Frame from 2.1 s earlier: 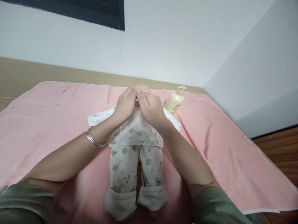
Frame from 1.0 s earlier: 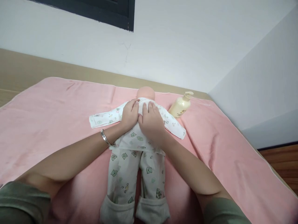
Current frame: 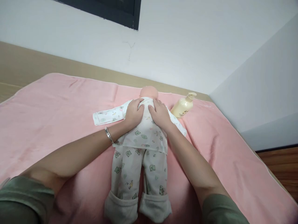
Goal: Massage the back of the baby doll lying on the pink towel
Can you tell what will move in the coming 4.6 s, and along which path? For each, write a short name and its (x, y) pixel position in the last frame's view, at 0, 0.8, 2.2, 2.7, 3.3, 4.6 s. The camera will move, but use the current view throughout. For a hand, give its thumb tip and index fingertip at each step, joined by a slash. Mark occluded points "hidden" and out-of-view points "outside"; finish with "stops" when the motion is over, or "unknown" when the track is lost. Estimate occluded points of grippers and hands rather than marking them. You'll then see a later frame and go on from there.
left hand: (142, 104)/(144, 100) (141, 105)/(144, 100) (145, 104)/(147, 101) (143, 104)/(144, 98) (144, 104)/(144, 99) (144, 106)/(144, 106)
right hand: (150, 105)/(153, 98) (144, 112)/(146, 102) (147, 110)/(147, 100) (146, 113)/(141, 106) (148, 107)/(153, 99) (149, 110)/(149, 111)

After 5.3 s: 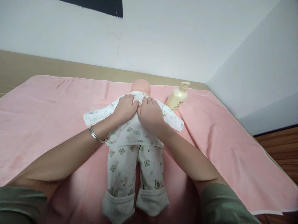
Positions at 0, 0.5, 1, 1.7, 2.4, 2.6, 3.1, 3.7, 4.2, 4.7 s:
left hand: (136, 100)/(136, 103) (137, 103)/(138, 103) (136, 102)/(137, 104) (135, 101)/(137, 98) (135, 101)/(136, 96) (135, 101)/(136, 96) (138, 105)/(140, 99) (140, 107)/(140, 98) (134, 100)/(137, 98) (135, 102)/(138, 97)
right hand: (139, 105)/(143, 99) (142, 99)/(144, 98) (141, 101)/(143, 97) (140, 103)/(141, 95) (139, 101)/(143, 93) (139, 101)/(143, 94) (142, 100)/(146, 93) (144, 99)/(145, 94) (138, 107)/(135, 98) (140, 104)/(141, 96)

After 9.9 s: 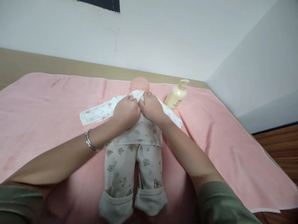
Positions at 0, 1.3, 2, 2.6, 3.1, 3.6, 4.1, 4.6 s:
left hand: (136, 104)/(137, 107) (134, 101)/(136, 93) (134, 100)/(136, 95) (134, 100)/(136, 95) (133, 100)/(137, 97) (137, 98)/(139, 92) (172, 58)/(178, 67) (169, 67)/(175, 75)
right hand: (141, 98)/(144, 91) (143, 98)/(138, 91) (140, 101)/(134, 93) (142, 98)/(137, 88) unknown

